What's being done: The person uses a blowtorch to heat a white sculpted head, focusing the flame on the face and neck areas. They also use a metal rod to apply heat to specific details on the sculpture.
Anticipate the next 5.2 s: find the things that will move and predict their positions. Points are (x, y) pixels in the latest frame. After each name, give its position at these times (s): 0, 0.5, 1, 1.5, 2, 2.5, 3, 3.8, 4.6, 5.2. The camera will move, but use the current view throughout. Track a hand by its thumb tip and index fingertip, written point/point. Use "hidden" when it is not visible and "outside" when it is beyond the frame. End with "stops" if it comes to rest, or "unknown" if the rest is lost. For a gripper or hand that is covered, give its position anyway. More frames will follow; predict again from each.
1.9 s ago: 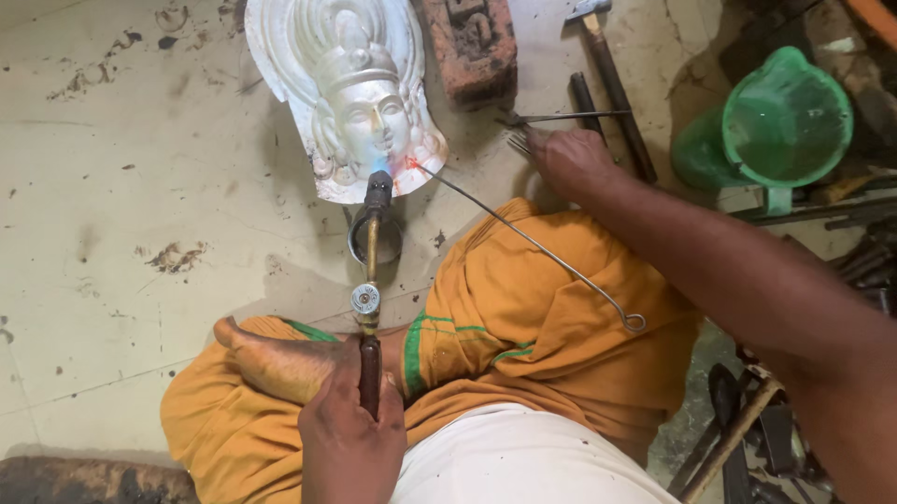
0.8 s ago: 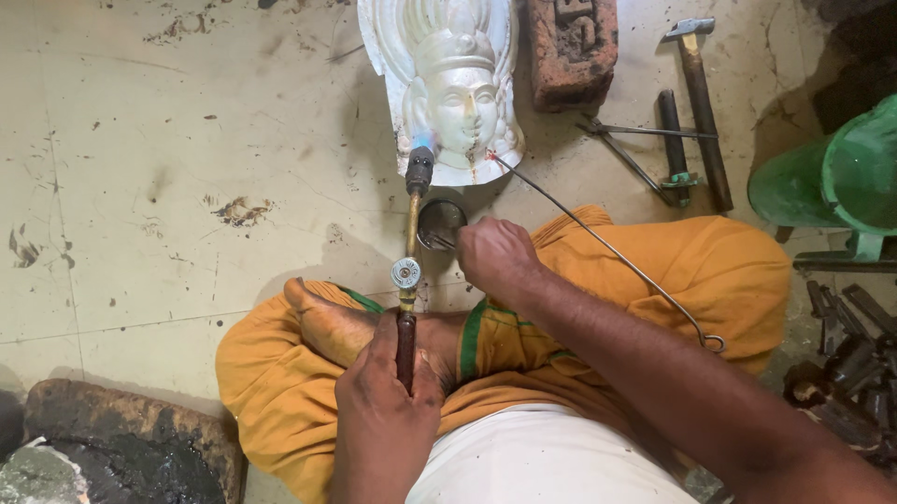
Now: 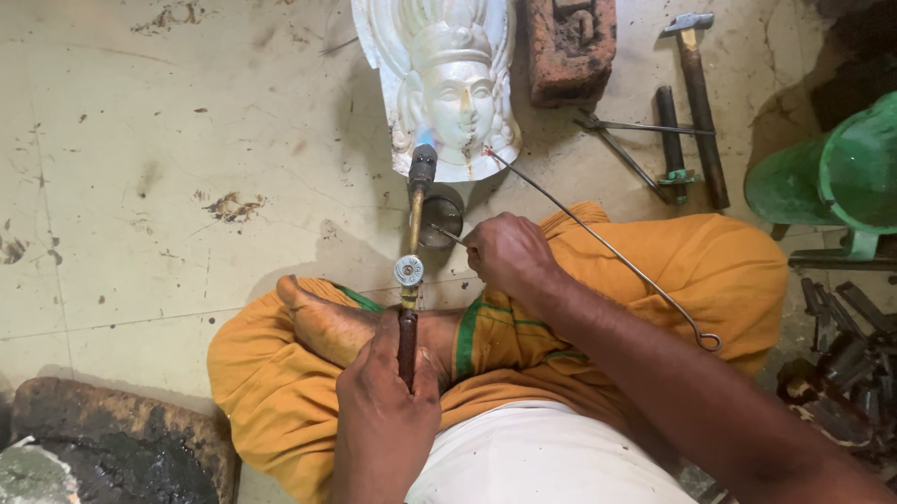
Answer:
steel tweezers: (453, 237) (451, 236) (451, 225) (456, 241) (449, 268) hidden hidden (437, 270) (445, 275) (442, 267)
small round metal cup: (439, 220) (439, 220) (439, 220) (439, 220) (430, 245) (417, 259) stops
right hand: (480, 255)/(474, 255) (474, 250)/(470, 253) (478, 241)/(479, 249) (473, 260)/(467, 252) (470, 274)/(461, 268) (462, 269)/(454, 270) (467, 277)/(463, 276) (469, 269)/(464, 277) (471, 288)/(477, 291) (471, 280)/(473, 283)

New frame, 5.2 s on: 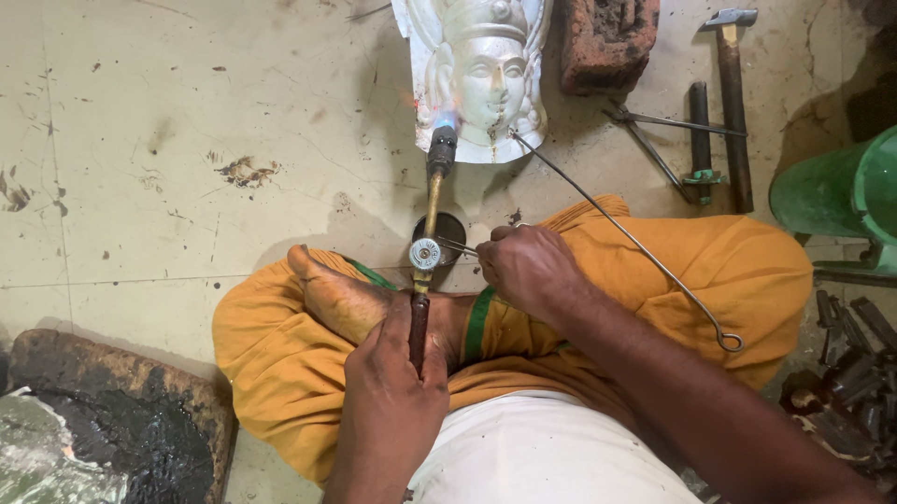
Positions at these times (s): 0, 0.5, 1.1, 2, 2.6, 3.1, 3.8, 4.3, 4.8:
brass blowtorch with brown handle: (426, 252) (428, 252) (421, 248) (418, 249) (428, 245) (456, 253) (470, 252) stops
thin metal rod with looped end: (629, 237) (629, 237) (629, 237) (629, 237) (629, 237) (629, 237) (610, 213) (641, 209) (695, 177)
steel tweezers: (462, 248) (463, 252) (482, 252) (489, 243) (551, 159) (657, 161) (708, 164) stops
left hand: (430, 342)/(411, 298) (432, 341)/(414, 293) (428, 341)/(411, 294) (424, 339)/(406, 293) (434, 335)/(413, 291) (449, 335)/(435, 290) (463, 335)/(447, 280) (465, 335)/(451, 280) (463, 342)/(448, 286)
right hand: (491, 263)/(493, 267) (493, 259)/(495, 268) (499, 266)/(497, 259) (518, 253)/(514, 242) (562, 172)/(565, 159) (669, 182)/(676, 164) (621, 236)/(633, 223) (647, 222)/(657, 223) (741, 210)/(738, 196)

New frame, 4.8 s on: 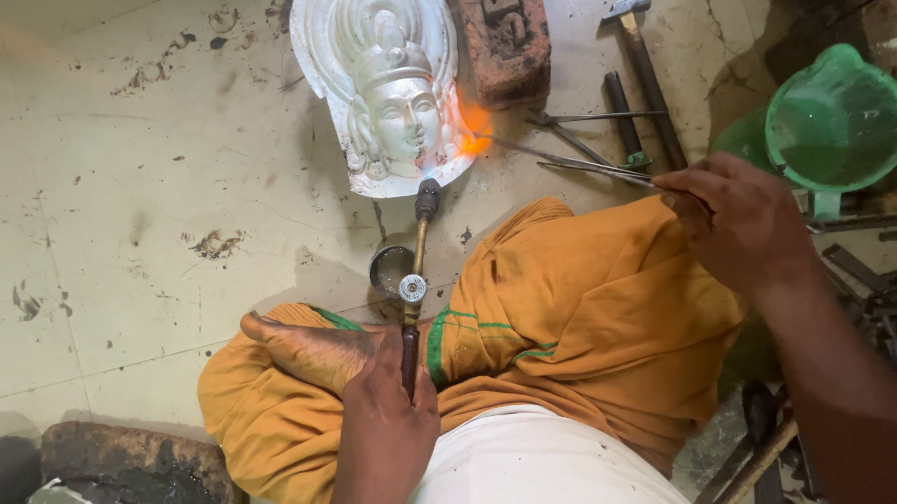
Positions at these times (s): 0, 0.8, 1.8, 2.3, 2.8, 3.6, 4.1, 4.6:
thin metal rod with looped end: (610, 171) (593, 181) (583, 172) stops
right hand: (668, 192)/(663, 178) (642, 199)/(629, 184) (622, 185)/(605, 172) (627, 186)/(609, 174) (630, 185)/(612, 175) (626, 181)/(610, 172) (622, 184)/(606, 173) (629, 178)/(617, 173)

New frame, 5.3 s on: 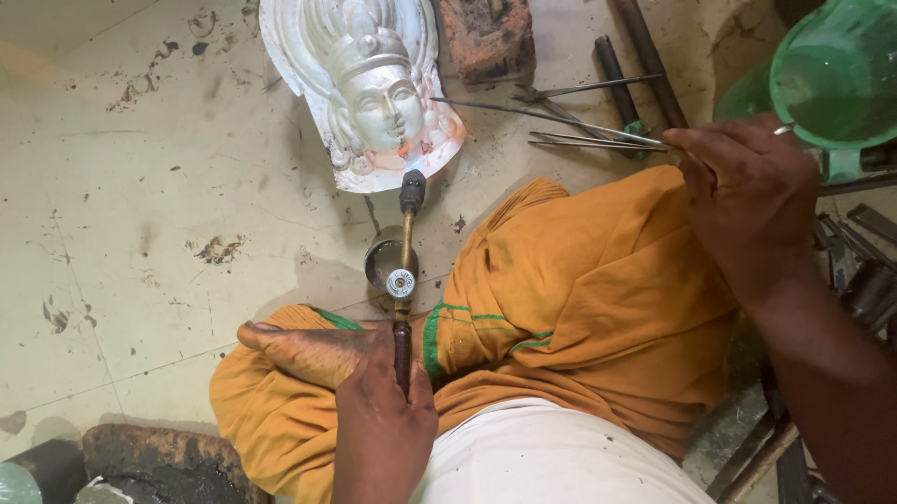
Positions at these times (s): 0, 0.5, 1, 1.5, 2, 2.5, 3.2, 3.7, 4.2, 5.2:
thin metal rod with looped end: (603, 130) (598, 163) (586, 148) stops
right hand: (676, 142)/(676, 131) (658, 169)/(645, 166) (646, 156)/(624, 155) (638, 153)/(618, 152) (639, 151)/(620, 152) (634, 145)/(627, 147) (635, 148)/(624, 153) stops

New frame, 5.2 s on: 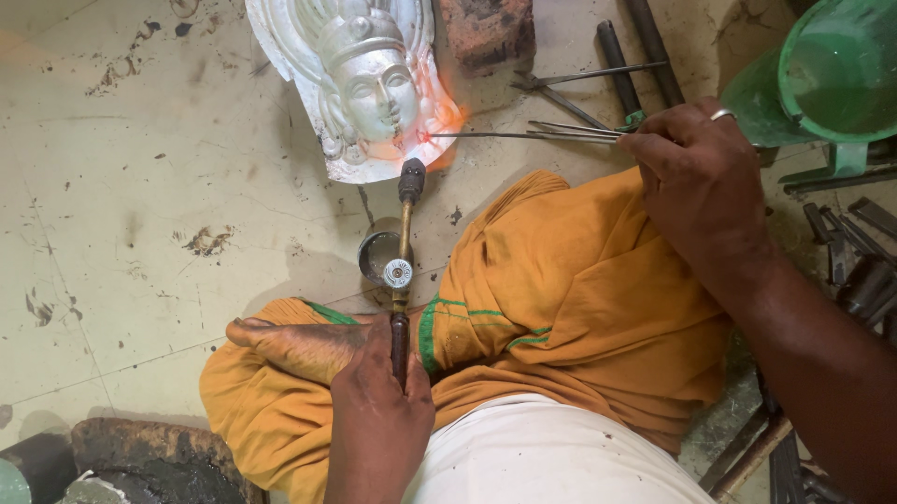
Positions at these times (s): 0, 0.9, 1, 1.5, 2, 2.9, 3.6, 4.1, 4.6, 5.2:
thin metal rod with looped end: (584, 139) (584, 138) (584, 138) (585, 136) (585, 140) (586, 135) (585, 117) (575, 129) (552, 150) (587, 145)
right hand: (637, 141)/(627, 147) (641, 144)/(626, 147) (641, 143)/(628, 147) (638, 139)/(632, 145) (641, 150)/(630, 147) (650, 139)/(626, 136) (651, 127)/(618, 118) (618, 127)/(603, 128) (631, 184)/(583, 138) (641, 162)/(641, 154)

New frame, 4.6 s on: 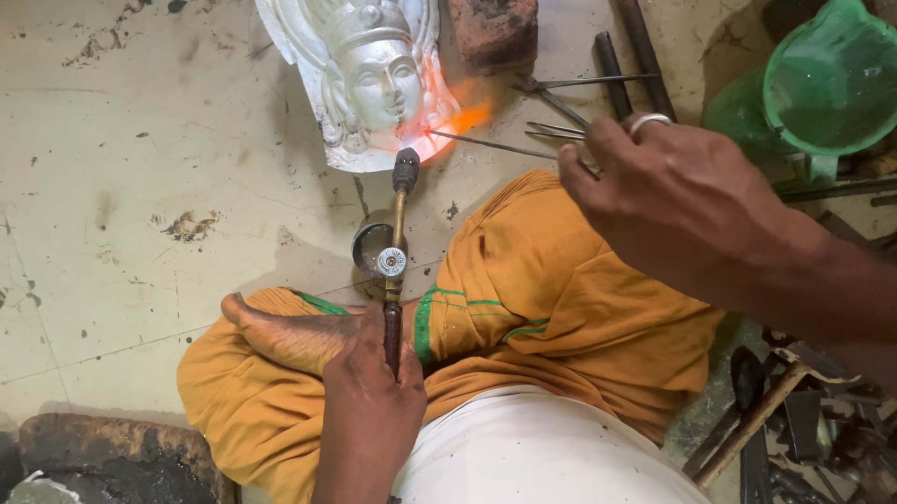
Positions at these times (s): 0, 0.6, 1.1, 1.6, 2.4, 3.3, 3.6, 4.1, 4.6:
thin metal rod with looped end: (551, 157) (583, 153) (571, 123) (560, 169) (564, 170) (566, 171) stops
right hand: (623, 192)/(580, 147) (633, 171)/(632, 165) (619, 124)/(596, 121) (598, 192)/(581, 179) (604, 190)/(591, 179) (604, 189)/(588, 181) (606, 187)/(591, 179) (606, 189)/(598, 185) (598, 190)/(592, 188)

